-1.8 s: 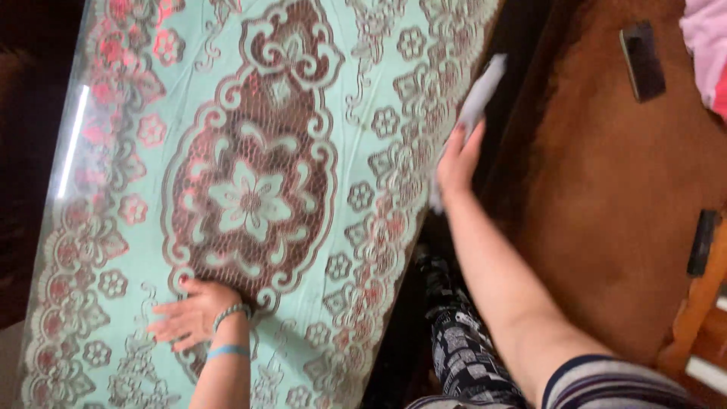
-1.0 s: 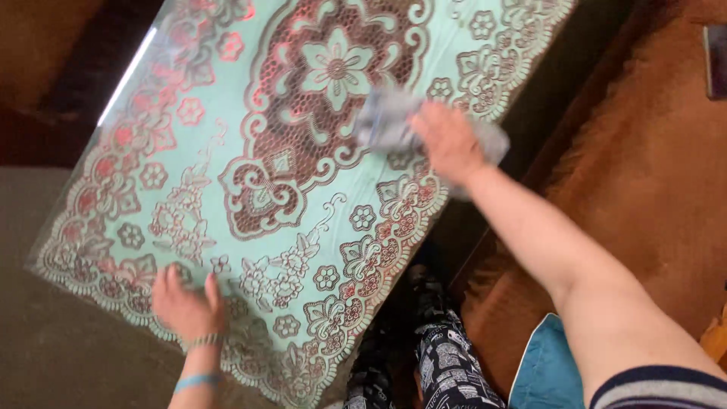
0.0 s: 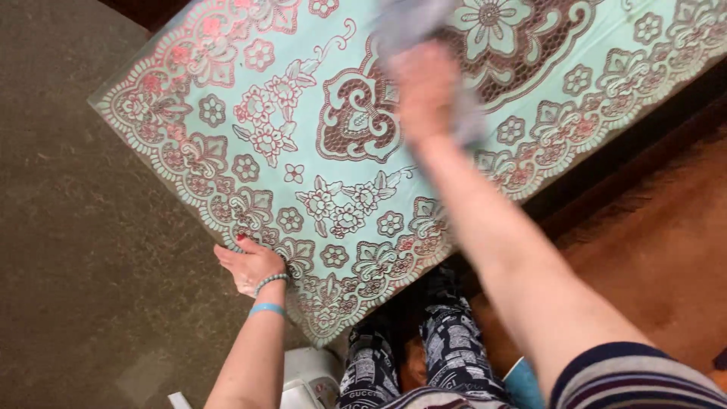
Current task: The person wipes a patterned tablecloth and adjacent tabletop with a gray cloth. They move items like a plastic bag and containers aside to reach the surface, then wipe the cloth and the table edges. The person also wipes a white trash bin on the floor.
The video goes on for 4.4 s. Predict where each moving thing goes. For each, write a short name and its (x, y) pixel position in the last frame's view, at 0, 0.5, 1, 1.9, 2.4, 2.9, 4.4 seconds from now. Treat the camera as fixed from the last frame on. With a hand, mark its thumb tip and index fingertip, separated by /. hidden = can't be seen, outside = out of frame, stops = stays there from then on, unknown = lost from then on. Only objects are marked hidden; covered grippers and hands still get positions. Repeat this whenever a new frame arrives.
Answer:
gray cleaning cloth: (429, 62) (440, 105) (316, 180) (339, 145) (155, 82) (176, 66) (197, 114)
right hand: (409, 91)/(402, 65) (445, 111)/(422, 105) (340, 194)/(296, 192) (339, 143)/(309, 142) (154, 98)/(119, 94) (172, 77)/(141, 66) (160, 155)/(135, 154)

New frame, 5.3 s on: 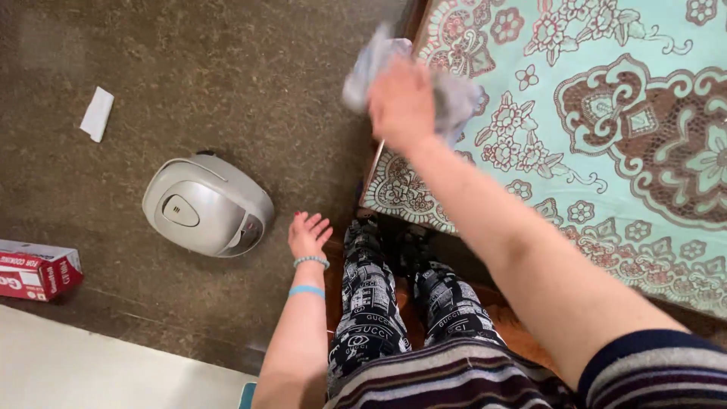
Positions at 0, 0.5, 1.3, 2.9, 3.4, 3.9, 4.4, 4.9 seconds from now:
gray cleaning cloth: (411, 91) (509, 192) (589, 181) hidden (503, 89) outside (430, 200) (675, 226)
left hand: (297, 214)/(307, 213) (319, 154)/(316, 149) (398, 104)/(369, 104) (390, 107)/(381, 124) (390, 110)/(373, 112) (390, 113)/(368, 99) (357, 115)/(350, 108) (509, 106)/(495, 64)
right hand: (386, 101)/(387, 96) (514, 203)/(507, 198) (576, 199)/(582, 181) unknown

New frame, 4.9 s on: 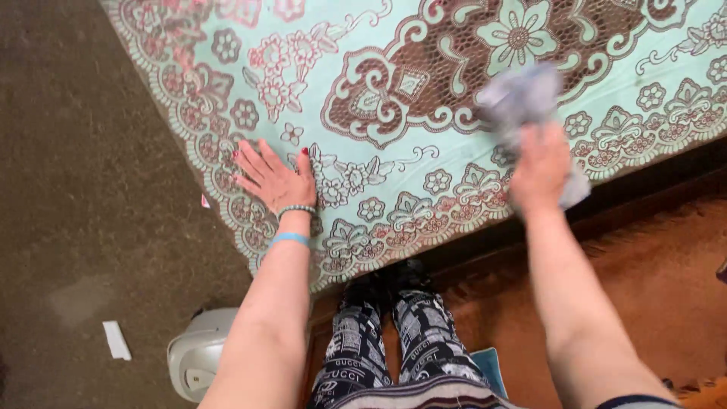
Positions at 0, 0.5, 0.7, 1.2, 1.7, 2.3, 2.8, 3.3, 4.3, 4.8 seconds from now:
gray cleaning cloth: (529, 123) (420, 189) (505, 93) (396, 165) (340, 2) outside (444, 23) outside (571, 59) outside
left hand: (303, 153)/(260, 140) (306, 150)/(261, 138) (307, 151)/(262, 139) (303, 150)/(262, 138) (304, 148)/(263, 135) (307, 148)/(266, 134) (308, 155)/(263, 137) (302, 150)/(258, 131) (415, 21)/outside (417, 21)/(378, 1)
right hand: (522, 152)/(520, 130) (422, 200)/(419, 179) (497, 109)/(499, 85) (409, 185)/(382, 157) (337, 43)/(318, 11) outside (453, 31)/(426, 27) outside (569, 77)/(555, 62) outside

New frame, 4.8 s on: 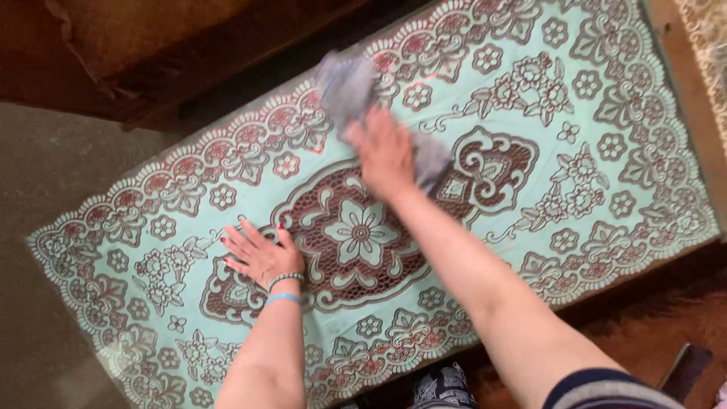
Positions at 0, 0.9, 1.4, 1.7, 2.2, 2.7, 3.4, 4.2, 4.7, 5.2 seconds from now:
gray cleaning cloth: (375, 119) (397, 138) (444, 43) (500, 170) (548, 21) (641, 20) outside outside (631, 215) (578, 272)
left hand: (281, 231)/(244, 222) (279, 233)/(240, 222) (278, 233)/(241, 222) (277, 232)/(240, 224) (279, 232)/(240, 222) (403, 140)/(361, 131) (429, 115)/(386, 102) (428, 116)/(388, 104) (426, 110)/(385, 99) (416, 109)/(379, 98)
right hand: (360, 128)/(362, 136) (412, 146)/(382, 136) (433, 34)/(435, 43) (510, 182)/(489, 165) (528, 24)/(526, 18) (626, 43)/(619, 22) outside (720, 178)/outside (625, 215)/(623, 223) (587, 286)/(563, 276)

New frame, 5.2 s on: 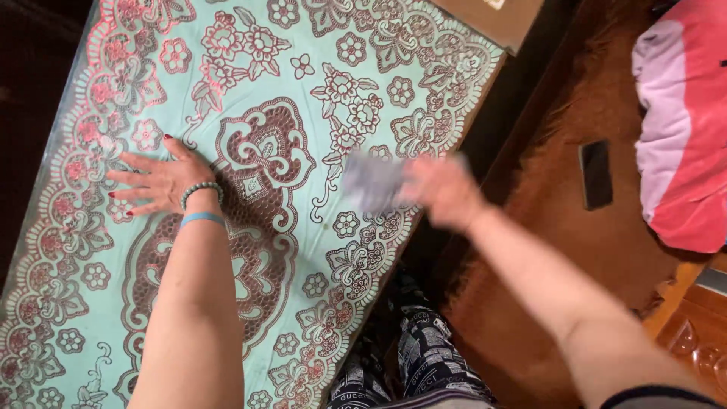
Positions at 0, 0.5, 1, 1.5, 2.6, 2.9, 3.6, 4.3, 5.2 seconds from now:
gray cleaning cloth: (398, 182) (418, 78) (332, 284) (317, 396) outside (191, 255) outside outside outside
left hand: (165, 142)/(121, 159) (167, 143)/(124, 161) (202, 301)/(158, 316) outside outside outside outside outside outside
right hand: (415, 187)/(386, 196) (411, 114)/(396, 78) (354, 303)/(322, 305) (336, 404)/outside outside (202, 260)/(167, 255) outside outside outside

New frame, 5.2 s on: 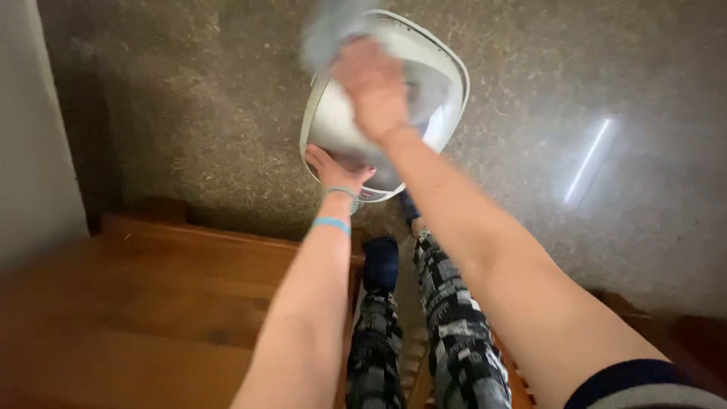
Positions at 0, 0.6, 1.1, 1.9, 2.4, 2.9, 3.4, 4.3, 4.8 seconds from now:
gray cleaning cloth: (343, 36) (351, 47) (444, 108) (470, 184) (495, 245) (613, 107) outside (716, 76) (679, 47)
white and silver rice cooker: (389, 108) (389, 108) (389, 108) (380, 111) (381, 105) (498, 91) (617, 45) (607, 55) (642, 22)
left hand: (370, 173)/(310, 145) (373, 160)/(313, 160) (364, 162)/(306, 154) (454, 53)/(441, 14) (403, 114)/(398, 109) (554, 112)/(533, 122) (664, 85)/(654, 90) outside outside/(642, 4)
right hand: (353, 87)/(342, 68) (356, 70)/(326, 48) (419, 129)/(446, 116) (472, 178)/(473, 169) (510, 233)/(500, 223) (633, 110)/(611, 100) outside (719, 87)/(701, 83) (702, 41)/(682, 58)

